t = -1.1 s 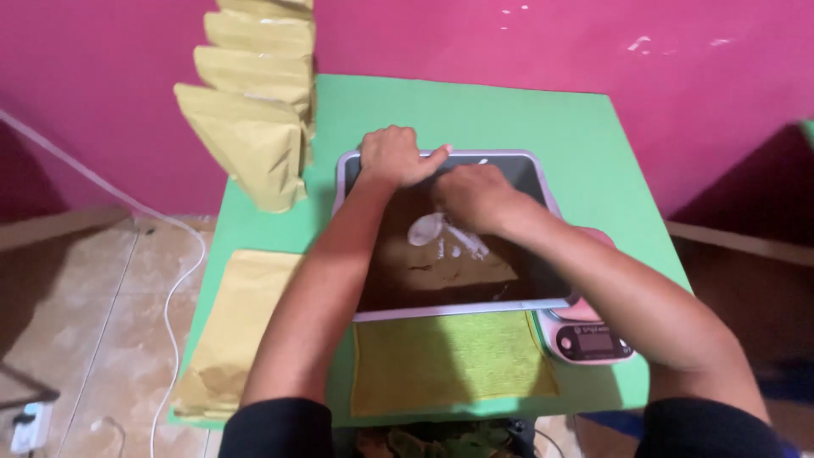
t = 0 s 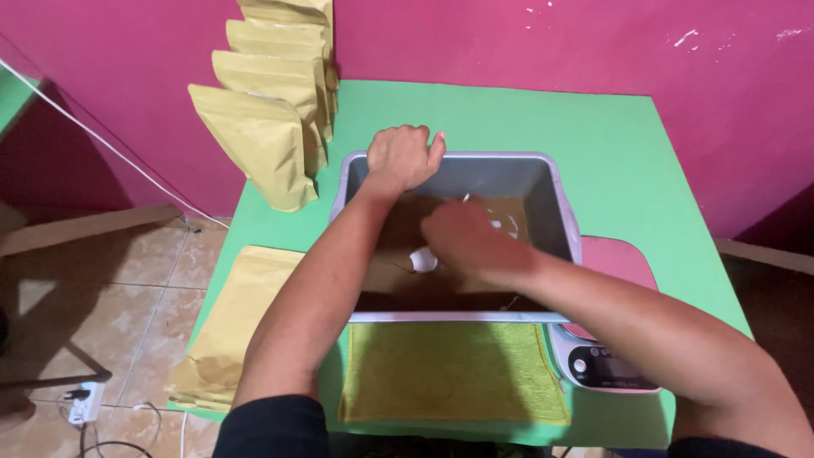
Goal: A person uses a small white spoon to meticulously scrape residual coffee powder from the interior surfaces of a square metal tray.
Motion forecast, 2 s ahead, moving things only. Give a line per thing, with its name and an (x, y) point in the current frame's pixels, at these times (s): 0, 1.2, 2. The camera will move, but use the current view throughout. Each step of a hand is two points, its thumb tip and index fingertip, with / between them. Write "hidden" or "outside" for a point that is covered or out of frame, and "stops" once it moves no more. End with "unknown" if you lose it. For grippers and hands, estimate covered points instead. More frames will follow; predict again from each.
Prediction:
small white spoon: (427, 254) (520, 257) (426, 228)
left hand: (441, 138)/(420, 152) (443, 138)/(422, 150) (406, 95)/(423, 130)
right hand: (443, 245)/(447, 255) (532, 226)/(533, 242) (428, 231)/(425, 230)

